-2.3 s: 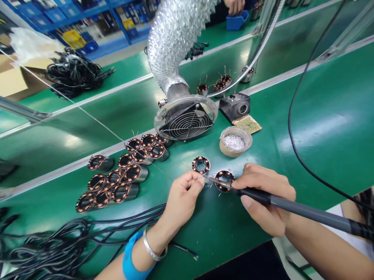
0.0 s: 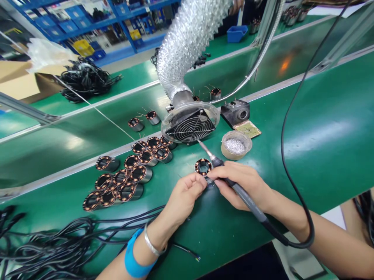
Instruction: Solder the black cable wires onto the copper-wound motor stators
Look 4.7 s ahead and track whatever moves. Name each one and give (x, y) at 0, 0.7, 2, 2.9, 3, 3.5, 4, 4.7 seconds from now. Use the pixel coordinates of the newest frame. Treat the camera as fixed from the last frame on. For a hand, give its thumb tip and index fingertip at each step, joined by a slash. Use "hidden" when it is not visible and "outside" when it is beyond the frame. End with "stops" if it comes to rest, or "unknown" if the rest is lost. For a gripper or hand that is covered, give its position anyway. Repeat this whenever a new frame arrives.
soldering iron: (238, 190) (237, 193) (290, 206) (294, 213) (295, 212) (255, 195) (247, 200) (245, 195)
black cable: (153, 215) (163, 212) (165, 211) (165, 211) (166, 211) (165, 211) (161, 214) (165, 212)
thin silver solder wire: (114, 124) (117, 130) (121, 131) (122, 131) (122, 132) (122, 127) (120, 116) (122, 129)
left hand: (209, 180)/(203, 189) (210, 180)/(204, 191) (210, 180)/(207, 190) (211, 180)/(207, 191) (211, 181)/(207, 192) (210, 181)/(208, 195) (210, 185)/(210, 197) (217, 185)/(210, 196)
right hand: (221, 181)/(210, 180) (222, 179)/(211, 177) (252, 199)/(239, 195) (255, 203)/(243, 200) (255, 202)/(243, 198) (228, 182)/(220, 178) (225, 188)/(215, 188) (226, 184)/(218, 179)

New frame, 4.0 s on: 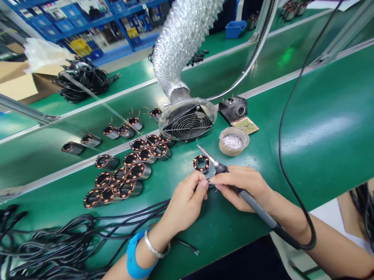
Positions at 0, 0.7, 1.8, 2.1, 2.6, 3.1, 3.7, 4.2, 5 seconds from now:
soldering iron: (243, 194) (241, 189) (296, 201) (299, 206) (296, 222) (301, 219) (306, 209) (280, 187) (234, 184)
black cable: (159, 209) (163, 207) (165, 206) (166, 206) (167, 206) (167, 205) (167, 206) (166, 206) (158, 208)
thin silver solder wire: (117, 114) (118, 126) (122, 124) (123, 124) (124, 125) (126, 126) (126, 126) (124, 124) (115, 120)
right hand: (221, 182)/(212, 182) (223, 179)/(214, 174) (255, 192)/(248, 187) (257, 196)/(248, 189) (256, 205)/(245, 200) (261, 205)/(248, 199) (262, 189)/(255, 180) (254, 167)/(254, 152) (223, 180)/(214, 179)

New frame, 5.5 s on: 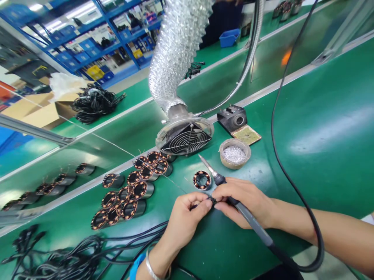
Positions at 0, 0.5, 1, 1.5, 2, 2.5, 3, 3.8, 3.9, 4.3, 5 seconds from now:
soldering iron: (237, 205) (237, 200) (233, 200) (233, 213) (246, 220) (227, 203) (234, 208) (233, 204) (233, 204) (240, 207) (237, 203)
copper-wound motor stator: hidden hidden hidden hidden (229, 209) (230, 252) stops
copper-wound motor stator: (202, 180) (202, 180) (202, 180) (202, 180) (202, 180) (211, 190) (218, 201) (216, 194) stops
black cable: (195, 206) (191, 205) (193, 208) (198, 217) stops
black cable: hidden hidden hidden hidden hidden hidden hidden hidden hidden (180, 222) (104, 249)
thin silver solder wire: (117, 146) (113, 145) (118, 144) (121, 145) (123, 137) (125, 129) (128, 138) (123, 138) (119, 146) (115, 143) (111, 141)
left hand: (214, 201)/(212, 208) (209, 198)/(204, 204) (210, 201)/(212, 203) (210, 209)/(214, 218) (178, 181)/(185, 178) (203, 198)/(204, 205) (215, 203)/(204, 213) (204, 193)/(205, 201) (210, 208)/(205, 211) (177, 222)/(181, 227) (85, 262)/(84, 264)
right hand: (222, 202)/(214, 199) (219, 198)/(210, 193) (218, 196)/(209, 195) (217, 205)/(209, 206) (226, 218)/(221, 209) (212, 202)/(206, 189) (219, 212)/(213, 197) (218, 204)/(211, 191) (219, 204)/(212, 192) (219, 205)/(213, 189) (220, 206)/(213, 188)

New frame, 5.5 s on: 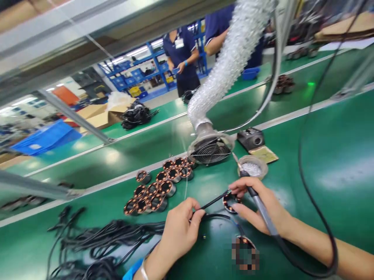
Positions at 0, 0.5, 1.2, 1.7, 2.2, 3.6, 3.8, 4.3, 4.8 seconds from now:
soldering iron: (259, 204) (246, 199) (239, 199) (231, 212) (241, 199) (250, 203) (285, 209) (283, 202) (276, 216)
black cable: (210, 203) (219, 200) (215, 198) (211, 200) (208, 202) (178, 219) stops
thin silver solder wire: (185, 148) (184, 134) (160, 140) (167, 133) (160, 143) (158, 148) (158, 148) (160, 150) (161, 150)
left hand: (203, 210)/(200, 216) (222, 203)/(224, 210) (213, 195)/(215, 202) (218, 200)/(217, 210) (217, 199)/(214, 209) (214, 195)/(212, 202) stops
right hand: (237, 202)/(235, 186) (228, 199)/(224, 190) (220, 199)/(219, 187) (218, 205)/(208, 200) (223, 192)/(215, 186) (233, 191)/(222, 184) (249, 198)/(238, 186) (248, 198)/(241, 193) (247, 208)/(234, 201)

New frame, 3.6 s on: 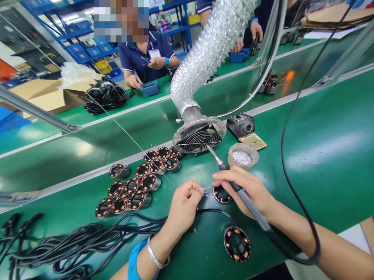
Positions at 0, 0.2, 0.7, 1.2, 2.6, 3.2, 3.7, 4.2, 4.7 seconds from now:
soldering iron: (244, 197) (284, 203) (280, 195) (274, 212) (275, 213) (275, 212) (272, 208) (238, 206) (236, 209)
left hand: (203, 189)/(202, 196) (203, 189)/(202, 196) (203, 190)/(203, 197) (204, 189)/(203, 197) (203, 189)/(203, 197) (204, 188)/(203, 196) (205, 189)/(203, 197) (209, 195)/(206, 205) (210, 192)/(203, 202)
right hand: (224, 185)/(213, 179) (243, 192)/(232, 181) (242, 191)/(234, 187) (241, 203)/(228, 197) (241, 206)/(228, 200) (244, 205)/(230, 197) (242, 198)/(231, 187) (214, 192)/(204, 195) (219, 195)/(205, 195)

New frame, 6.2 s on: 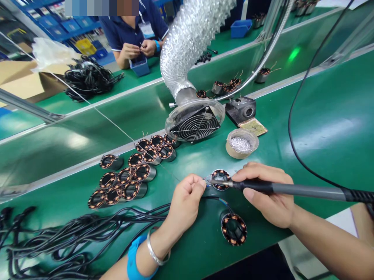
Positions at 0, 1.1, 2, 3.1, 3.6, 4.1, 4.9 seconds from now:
soldering iron: (286, 189) (287, 213) (252, 202) (244, 195) (300, 208) (297, 202) (291, 227)
thin silver solder wire: (120, 129) (120, 129) (123, 115) (115, 129) (120, 127) (122, 129) (124, 132)
left hand: (207, 179)/(203, 191) (205, 180)/(203, 191) (208, 187)/(206, 201) (208, 181)/(204, 193) (208, 182)/(204, 196) stops
right hand: (246, 186)/(236, 183) (249, 201)/(234, 193) (221, 188)/(213, 189) (220, 182)/(212, 179) (259, 199)/(245, 189) (256, 196)/(246, 189) (253, 213)/(238, 207)

